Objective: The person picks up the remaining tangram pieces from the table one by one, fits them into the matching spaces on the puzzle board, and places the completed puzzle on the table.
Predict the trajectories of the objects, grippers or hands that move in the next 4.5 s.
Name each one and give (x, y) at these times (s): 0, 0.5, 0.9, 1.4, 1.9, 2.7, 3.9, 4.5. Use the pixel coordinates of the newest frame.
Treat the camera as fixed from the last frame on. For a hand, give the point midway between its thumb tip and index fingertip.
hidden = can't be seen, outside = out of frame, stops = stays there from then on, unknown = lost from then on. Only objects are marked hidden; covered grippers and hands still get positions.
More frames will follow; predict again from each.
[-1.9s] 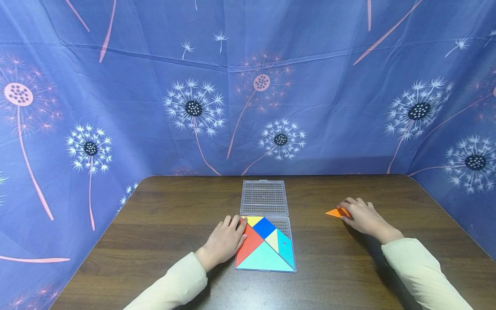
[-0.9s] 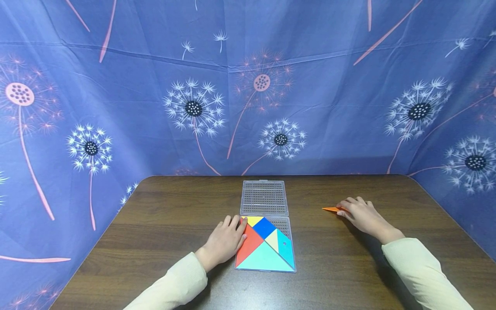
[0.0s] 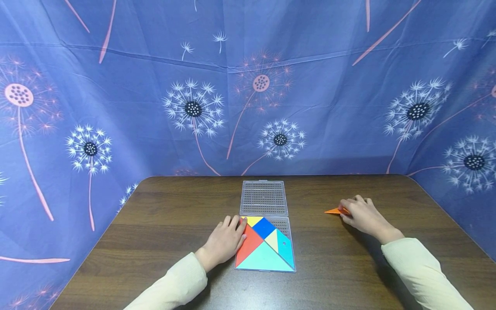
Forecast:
orange triangular tangram piece: (339, 211) (339, 210) (338, 209) (338, 209) (335, 207) (323, 209) (296, 216) (287, 218)
right hand: (348, 215) (349, 213) (350, 211) (350, 212) (348, 211) (335, 212) (308, 219) (299, 222)

